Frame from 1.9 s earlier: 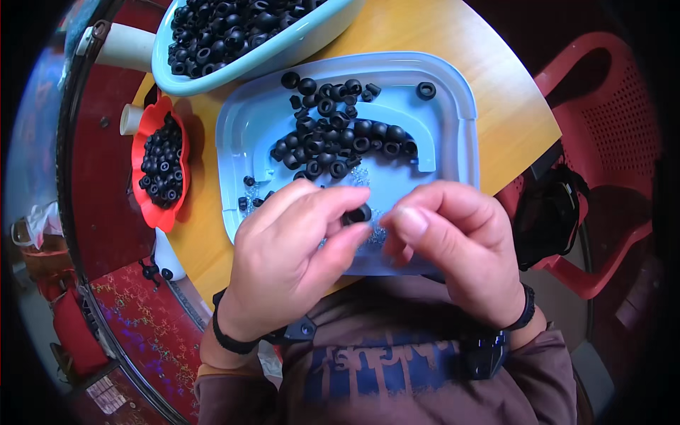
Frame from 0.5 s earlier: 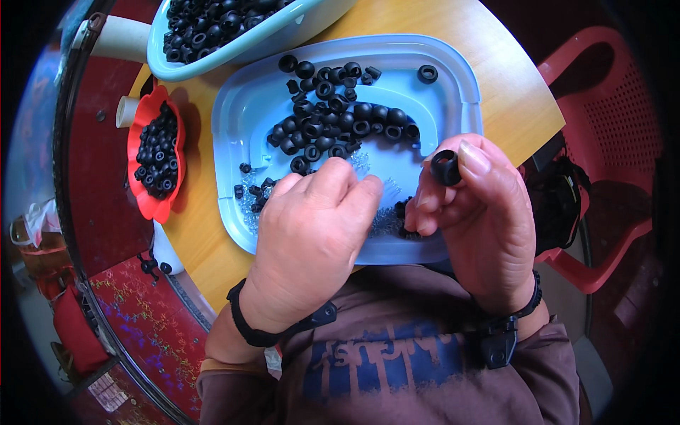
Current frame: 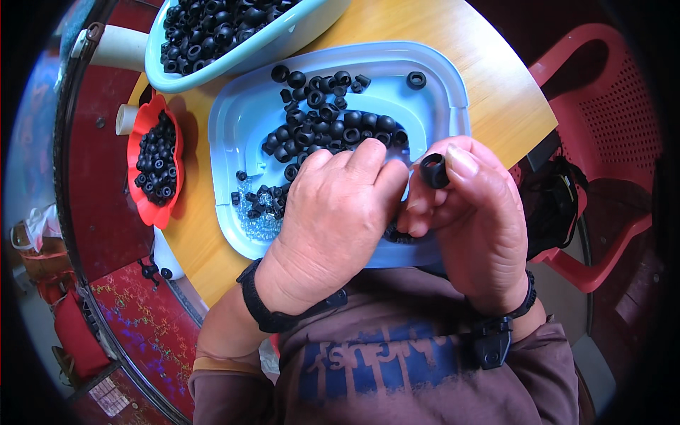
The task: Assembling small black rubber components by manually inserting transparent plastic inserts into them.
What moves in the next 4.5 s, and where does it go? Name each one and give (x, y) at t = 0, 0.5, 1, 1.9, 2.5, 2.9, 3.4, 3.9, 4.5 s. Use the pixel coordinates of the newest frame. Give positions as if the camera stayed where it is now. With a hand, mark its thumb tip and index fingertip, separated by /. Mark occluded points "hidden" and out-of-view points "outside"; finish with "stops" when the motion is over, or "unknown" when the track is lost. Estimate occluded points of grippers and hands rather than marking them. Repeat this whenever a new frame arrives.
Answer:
black ball-shaped shell: (435, 171) (400, 191) (384, 211) (399, 200) (381, 213) (371, 217) (368, 220) (368, 218) (377, 223)
small metal spring: hidden (353, 201) (376, 214) (394, 194) (375, 208) (365, 212) (363, 216) (364, 214) (373, 219)
small black plunger insert: hidden hidden hidden hidden (332, 207) (348, 216) (341, 217) (312, 208) hidden
left hand: (379, 196)/(394, 182) (341, 206)/(327, 184) (360, 220)/(359, 197) (310, 196)/(313, 177) (319, 219)/(324, 189) (337, 232)/(339, 195) (340, 225)/(338, 192) (316, 219)/(327, 183) (332, 229)/(321, 208)
right hand: (468, 151)/(426, 168) (432, 172)/(398, 177) (402, 213)/(385, 196) (427, 184)/(401, 179) (408, 202)/(385, 196) (395, 208)/(376, 200) (391, 217)/(370, 204) (391, 211)/(373, 202) (395, 222)/(382, 204)

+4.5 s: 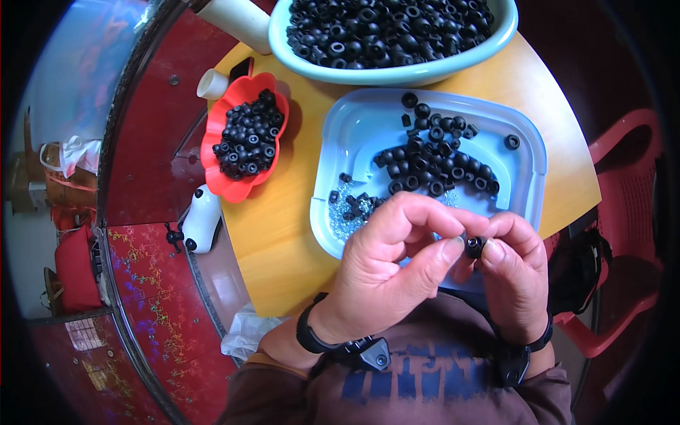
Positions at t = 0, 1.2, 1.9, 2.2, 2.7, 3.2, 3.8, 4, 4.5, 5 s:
left hand: (449, 243)/(450, 224) (454, 242)/(451, 215) (447, 247)/(466, 226) (437, 249)/(458, 230) (448, 246)/(464, 217) (439, 248)/(463, 224) (449, 258)/(465, 220) (452, 262)/(464, 221) (452, 257)/(461, 213) (451, 258)/(450, 209)
right hand: (489, 249)/(479, 234) (489, 247)/(473, 234) (479, 253)/(468, 235) (476, 251)/(461, 225) (481, 254)/(465, 233) (477, 258)/(471, 237) (472, 257)/(465, 240) (476, 255)/(466, 240) (480, 253)/(466, 230) (477, 252)/(463, 226)

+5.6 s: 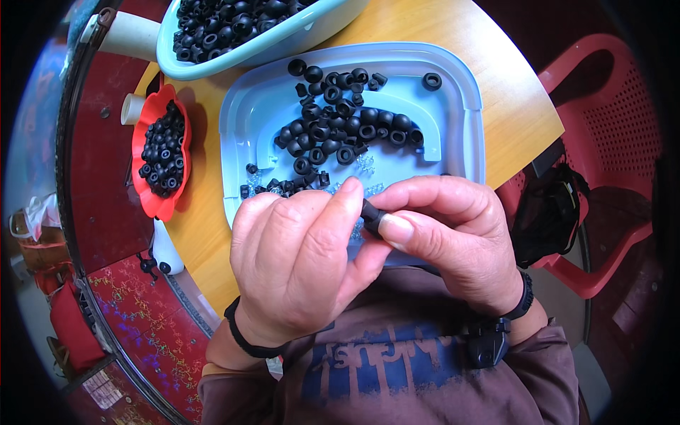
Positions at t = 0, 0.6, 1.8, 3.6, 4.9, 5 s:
black ball-shaped shell: (377, 222) (368, 231) (375, 231) (366, 236) (169, 182) (144, 172)
small black plunger insert: (368, 210) (360, 226) (362, 226) (358, 230) hidden hidden
left hand: (373, 234)/(354, 181) (381, 242)/(326, 226) (374, 228)/(327, 234) (370, 239)/(325, 237) (192, 177)/(178, 206) (161, 167)/(155, 193)
right hand: (396, 232)/(378, 200) (387, 241)/(368, 214) (374, 254)/(370, 236) (379, 238)/(364, 257) (376, 245)/(363, 235) (371, 249)/(361, 237)

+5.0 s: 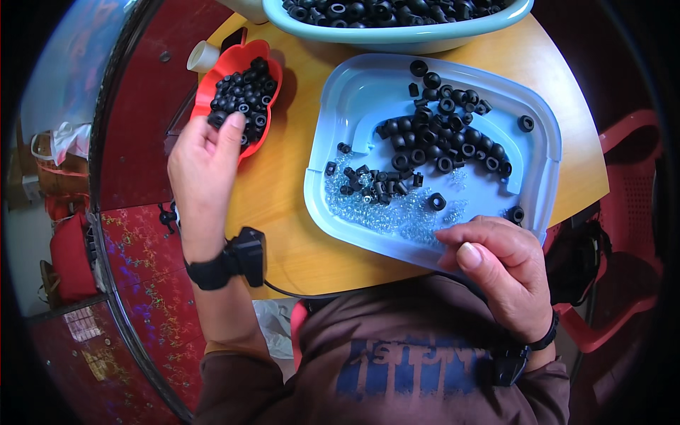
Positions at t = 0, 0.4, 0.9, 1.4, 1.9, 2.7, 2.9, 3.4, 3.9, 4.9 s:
black ball-shaped shell: (436, 202) (436, 202) (457, 214) (479, 227) (510, 211) (510, 212) (510, 212) (504, 214) (496, 218) (498, 225)
small metal spring: hidden hidden hidden hidden hidden hidden hidden hidden (476, 211) (499, 218)
left hand: (239, 120)/(222, 145) (330, 152)/(318, 151) (429, 214)/(434, 196) (462, 237)/(480, 210) (439, 216)/(445, 205) (464, 208)/(465, 202) (459, 214)/(465, 206) (445, 208)/(447, 201) (459, 217)/(462, 200) (469, 233)/(498, 216)
right hand: (459, 253)/(446, 240) (462, 253)/(451, 243) (517, 219)/(494, 212) (502, 229)/(483, 202) (534, 206)/(512, 188) unknown

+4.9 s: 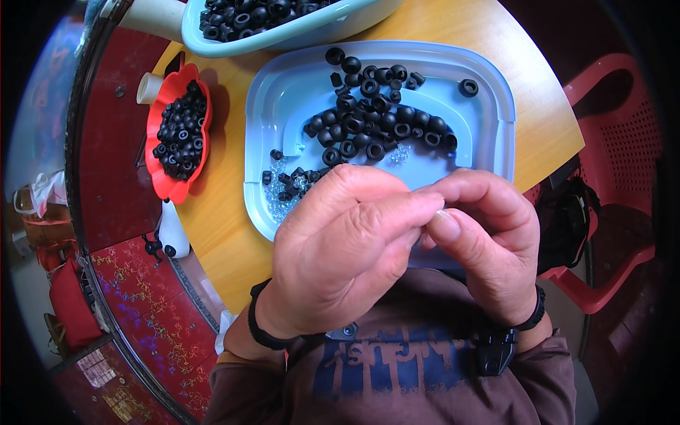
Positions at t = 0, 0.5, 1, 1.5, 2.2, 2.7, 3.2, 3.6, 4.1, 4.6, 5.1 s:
black ball-shaped shell: (446, 208) (447, 212) (581, 237) (550, 198) (514, 193) (460, 215) (450, 219) (441, 220) (444, 218) (440, 219) (436, 220)
small metal spring: (438, 202) (452, 206) (588, 232) (552, 190) (513, 187) (455, 211) (445, 216) (435, 217) (441, 214) (436, 219) (429, 216)
small black plunger insert: hidden hidden hidden hidden hidden (384, 201) (425, 224) (410, 223) (421, 217) hidden hidden
left hand: (407, 223)/(435, 201) (418, 235)/(440, 188) (407, 183)/(420, 167) (303, 154)/(303, 143) (335, 171)/(335, 154) (378, 210)/(371, 188) (396, 226)/(415, 210) (391, 237)/(404, 209) (399, 232)/(419, 193) (395, 226)/(421, 190) unknown
right hand: (440, 219)/(430, 194) (472, 213)/(447, 181) (615, 236)/(567, 165) (591, 211)/(532, 156) (547, 197)/(494, 162) (488, 221)/(450, 186) (472, 227)/(440, 193) (464, 225)/(432, 195) (461, 227)/(434, 193) (456, 228)/(436, 194) (450, 228)/(431, 196)

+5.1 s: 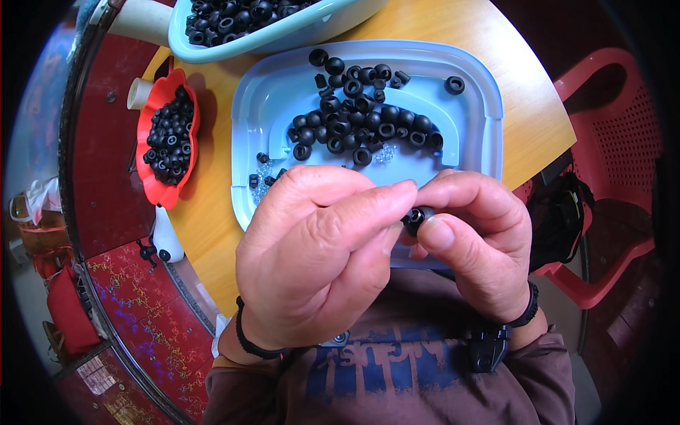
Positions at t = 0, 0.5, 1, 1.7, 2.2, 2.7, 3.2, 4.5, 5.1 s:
black ball-shaped shell: (419, 221) (420, 215) (418, 216) (417, 213) (410, 212) (406, 215) (404, 224) (398, 232) (403, 229)
right hand: (432, 229)/(413, 197) (420, 234)/(410, 202) (420, 234)/(409, 205) (429, 223)/(414, 199) (443, 222)/(407, 192) (432, 230)/(408, 181) (428, 220)/(402, 191) (414, 235)/(400, 204) (402, 257)/(411, 212)

